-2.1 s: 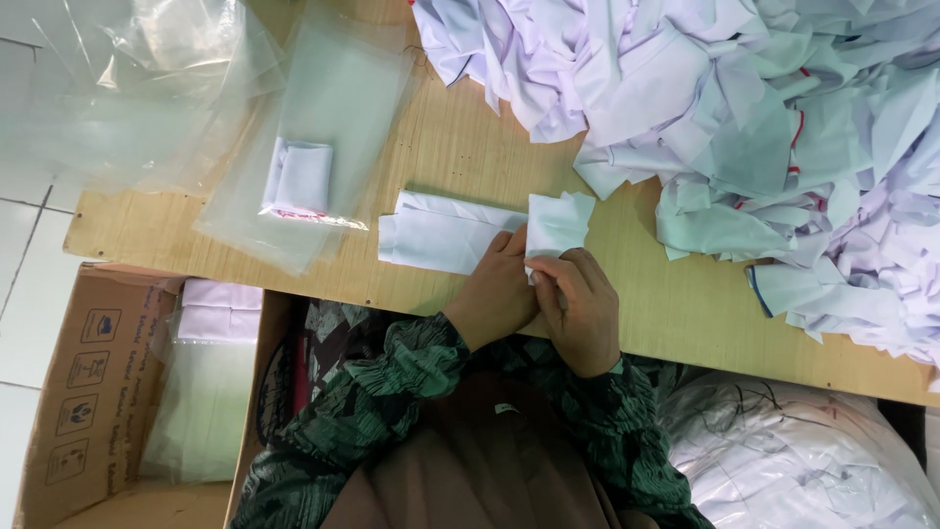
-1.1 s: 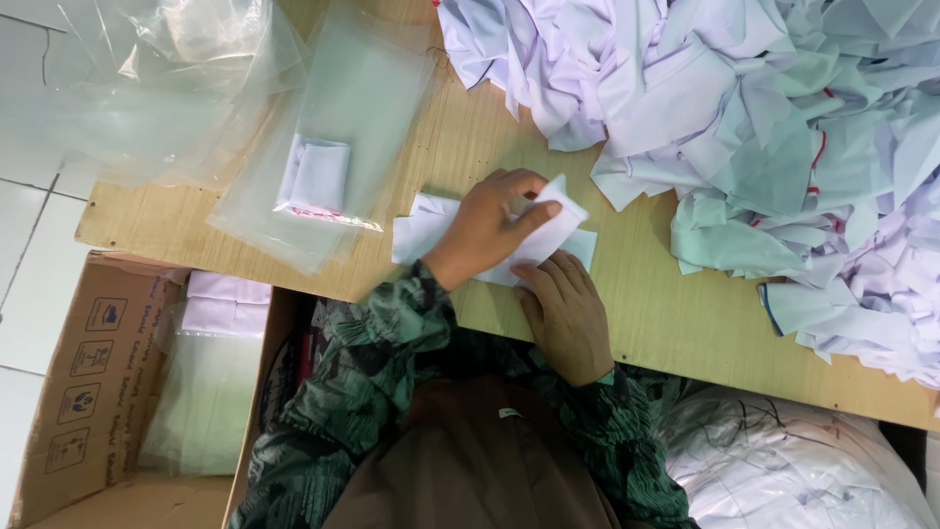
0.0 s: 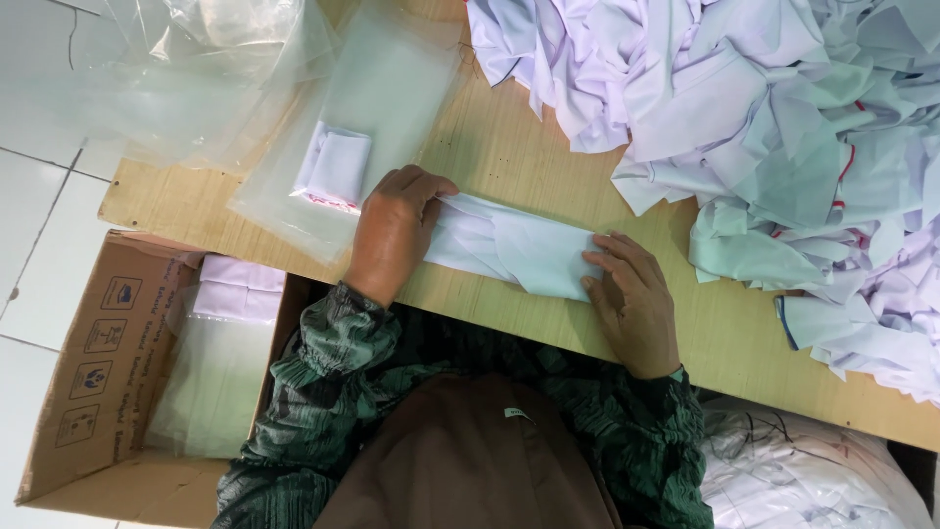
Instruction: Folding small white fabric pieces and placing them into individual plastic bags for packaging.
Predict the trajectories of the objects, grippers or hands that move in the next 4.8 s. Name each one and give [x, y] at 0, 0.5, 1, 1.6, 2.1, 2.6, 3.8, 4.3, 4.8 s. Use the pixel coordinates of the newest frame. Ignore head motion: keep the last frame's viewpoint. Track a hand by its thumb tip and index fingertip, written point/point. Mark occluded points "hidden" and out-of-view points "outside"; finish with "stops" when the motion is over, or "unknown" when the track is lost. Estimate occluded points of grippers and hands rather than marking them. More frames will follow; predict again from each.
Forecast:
white fabric piece: [511, 247] [511, 249] [540, 269] [539, 265] [543, 288] [542, 272] [532, 264] [551, 257] [547, 275]
left hand: [432, 203]/[450, 194] [434, 203]/[445, 185] [535, 169]/[547, 165] [539, 284]/[557, 249] [544, 326]/[563, 311] [524, 301]/[506, 215] [511, 277]/[496, 204] [519, 271]/[505, 200] [511, 266]/[523, 270]
right hand: [585, 275]/[585, 253] [587, 250]/[592, 234] [582, 330]/[597, 297] [572, 355]/[572, 333] [557, 361]/[556, 349] [551, 248]/[551, 233] [526, 237]/[541, 224] [546, 234]/[548, 221] [543, 310]/[531, 304]

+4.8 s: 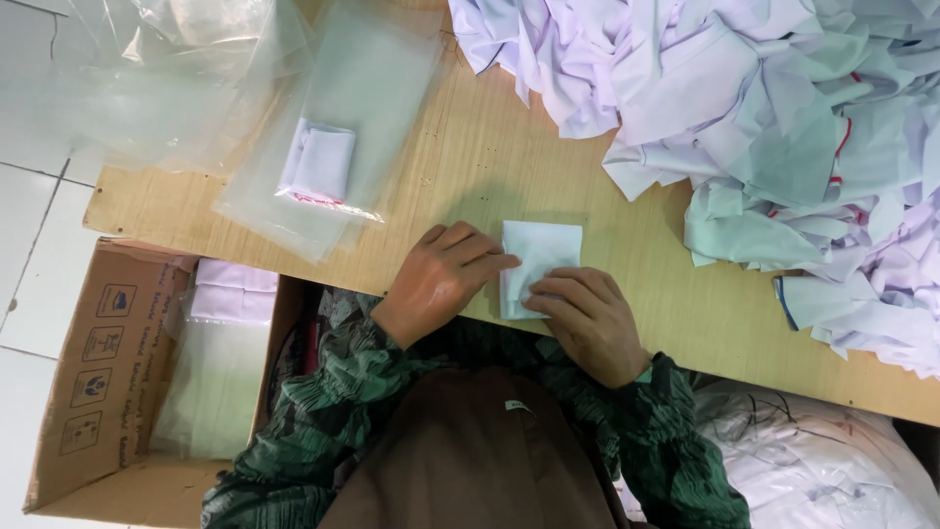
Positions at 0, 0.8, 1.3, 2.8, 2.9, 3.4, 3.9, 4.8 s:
white fabric piece: [539, 266] [545, 273] [542, 266] [540, 251] [542, 253] [542, 267] [540, 268] [499, 254]
left hand: [501, 258]/[514, 262] [520, 263]/[537, 256] [527, 335]/[522, 282] [520, 241]/[518, 225] [520, 245]/[521, 225] [518, 267]/[530, 268] [518, 278]/[528, 267] [481, 262]/[485, 240]
right hand: [536, 302]/[523, 296] [557, 313]/[555, 281] [563, 298]/[558, 282] [551, 250]/[558, 226] [552, 249]/[560, 234] [560, 283]/[554, 272] [554, 288]/[553, 269] [525, 258]/[515, 240]

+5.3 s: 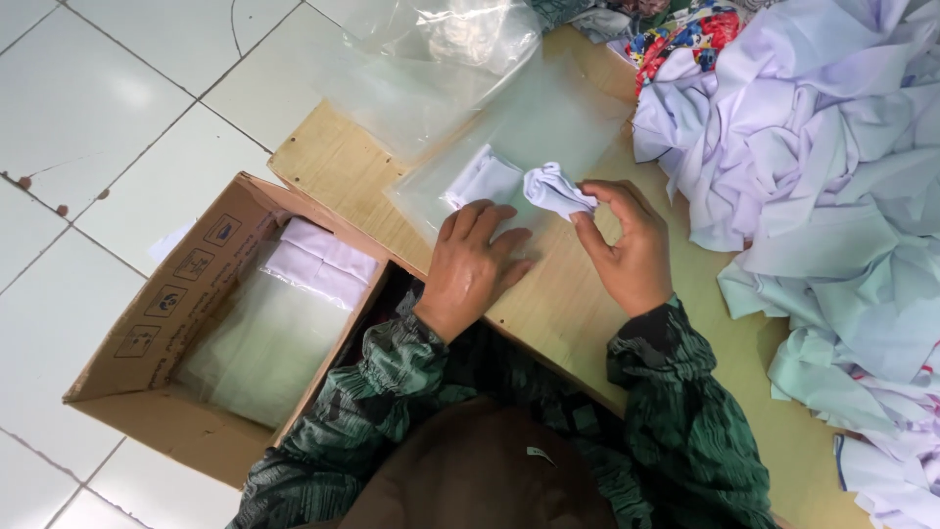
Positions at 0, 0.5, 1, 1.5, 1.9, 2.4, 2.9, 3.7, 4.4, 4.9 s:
white fabric piece: [558, 193] [534, 204] [616, 268] [718, 316] [732, 366] [695, 392] [625, 321] [582, 298] [561, 283] [571, 288]
clear plastic bag: [521, 147] [577, 261] [594, 283] [630, 299] [623, 285] [631, 282] [641, 285] [596, 274] [587, 274] [586, 275]
folded white fabric with red trim: [483, 179] [528, 250] [554, 237] [611, 228] [604, 228] [620, 230] [633, 237] [569, 230] [560, 223] [559, 218]
left hand: [527, 260]/[523, 233] [513, 314]/[509, 311] [546, 291]/[531, 272] [621, 307]/[627, 292] [657, 372]/[644, 365] [670, 360]/[673, 357] [710, 380]/[708, 376] [684, 361]/[682, 360] [666, 354]/[674, 345] [583, 297]/[584, 242]
right hand: [577, 208]/[585, 184] [551, 223]/[555, 199] [622, 290]/[628, 270] [711, 339]/[725, 326] [729, 390]/[741, 375] [703, 416]/[721, 400] [660, 371]/[664, 378] [627, 326]/[634, 323] [607, 329]/[623, 304] [599, 325]/[613, 302]

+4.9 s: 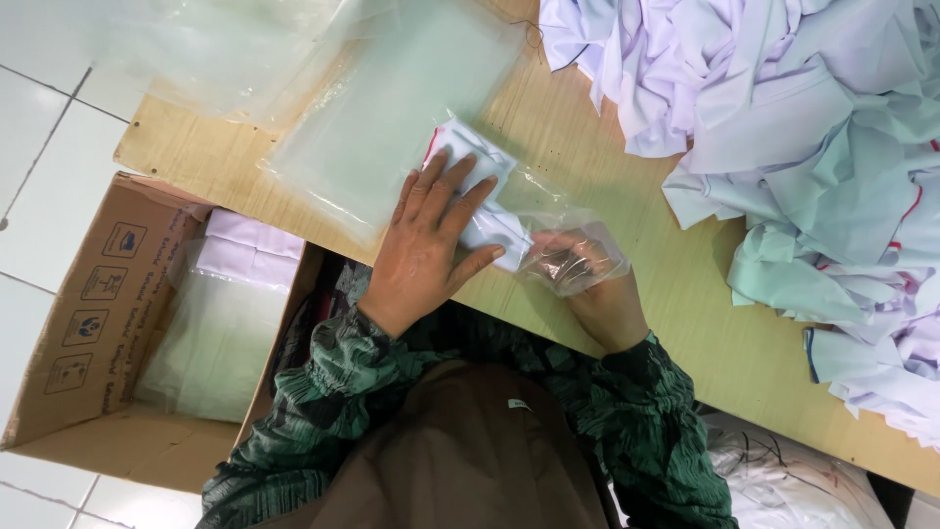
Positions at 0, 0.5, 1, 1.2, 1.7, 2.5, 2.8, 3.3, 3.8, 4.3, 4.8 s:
white fabric piece: [496, 234] [480, 237] [522, 244] [531, 247] [559, 252] [620, 265] [619, 257] [632, 264] [626, 256] [619, 247] [616, 249]
clear plastic bag: [517, 215] [500, 210] [548, 231] [554, 230] [592, 237] [653, 253] [651, 246] [665, 242] [658, 224] [662, 218] [658, 215]
folded white fabric with red trim: [472, 156] [458, 155] [513, 188] [520, 191] [553, 208] [586, 209] [582, 208] [593, 243] [587, 232] [585, 224] [582, 224]
left hand: [504, 242]/[492, 180] [514, 258]/[501, 190] [481, 185]/[510, 143] [503, 197]/[513, 149] [549, 214]/[549, 195] [589, 211]/[568, 198] [584, 209]/[561, 199] [622, 274]/[617, 250] [622, 240]/[617, 228] [627, 234]/[625, 216] [621, 245]/[628, 207]
right hand: [533, 268]/[545, 239] [521, 273]/[506, 243] [571, 272]/[561, 227] [573, 268]/[571, 235] [600, 265]/[612, 239] [739, 297]/[691, 243] [746, 327]/[714, 233] [664, 245]/[664, 217] [642, 231]/[655, 212] [637, 243]/[651, 228] [628, 240]/[646, 208]

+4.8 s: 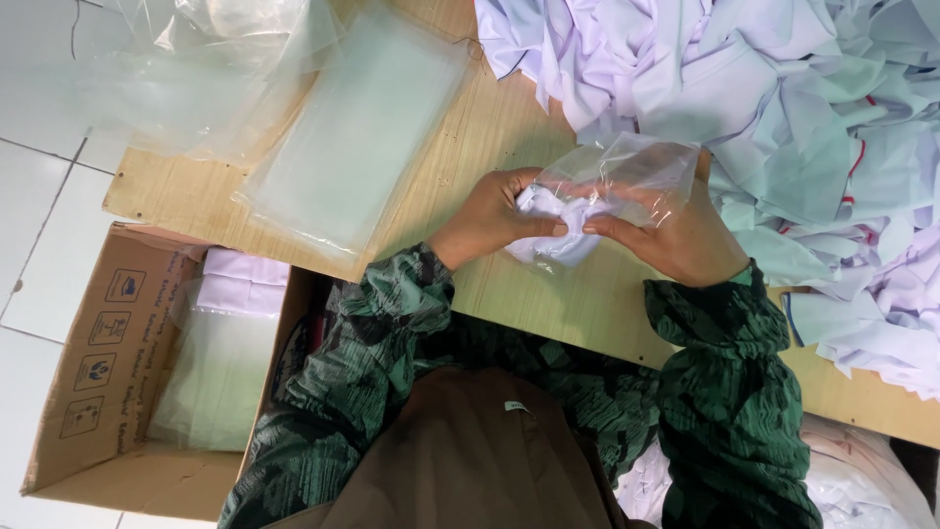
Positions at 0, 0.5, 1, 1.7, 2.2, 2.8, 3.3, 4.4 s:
white fabric piece: [568, 235] [560, 248] [562, 253] [560, 195] [584, 229] [596, 214] [588, 175] [584, 196]
clear plastic bag: [602, 198] [595, 207] [586, 214] [578, 152] [607, 152] [617, 125] [602, 111] [625, 126]
folded white fabric with red trim: [535, 216] [529, 232] [531, 236] [519, 184] [536, 217] [542, 201] [534, 181] [531, 183]
left hand: [572, 231]/[576, 195] [565, 191]/[573, 195] [560, 182]/[575, 194] [552, 194]/[539, 143] [568, 237]/[569, 185] [569, 236]/[564, 187] [561, 218]/[557, 171] [557, 177]/[546, 185]
right hand: [578, 225]/[591, 194] [566, 238]/[583, 204] [574, 262]/[595, 233] [643, 206]/[649, 153] [656, 130]/[678, 113] [682, 103]/[681, 107] [568, 181]/[590, 144] [563, 180]/[573, 155]

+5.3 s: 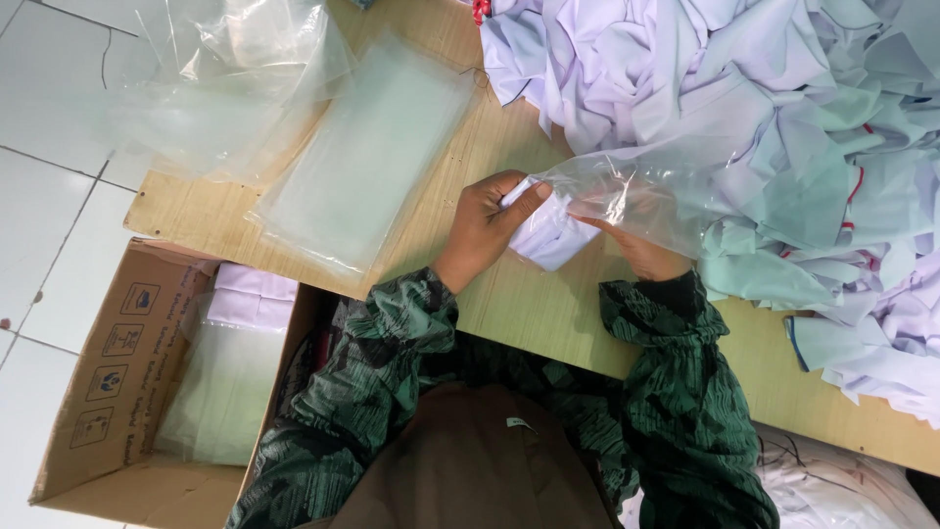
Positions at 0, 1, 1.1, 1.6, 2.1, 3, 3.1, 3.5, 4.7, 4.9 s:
white fabric piece: [562, 238] [568, 208] [575, 214] [566, 274] [557, 300] [512, 237] [481, 223] [412, 170] stops
clear plastic bag: [624, 203] [563, 143] [551, 134] [592, 205] [589, 237] [509, 139] [479, 115] [399, 68] [406, 107] [406, 107]
folded white fabric with red trim: [524, 206] [526, 214] [523, 221] [527, 249] [526, 266] [465, 222] [430, 211] hidden [366, 149] [366, 149]
left hand: [544, 184]/[534, 213] [540, 199]/[535, 137] [525, 186]/[540, 144] [565, 257]/[578, 212] [561, 274]/[586, 247] [499, 212]/[506, 166] [465, 202]/[466, 147] [383, 129]/[344, 36] [463, 189]/[463, 138] [550, 222]/[563, 170]
right hand: [577, 195]/[564, 191] [670, 171]/[607, 137] [670, 159]/[646, 132] [608, 175]/[619, 160] [622, 163]/[656, 136] [535, 230]/[567, 160] [491, 234]/[506, 174] [424, 170]/[449, 115] [551, 156]/[554, 127] [634, 150]/[644, 134]

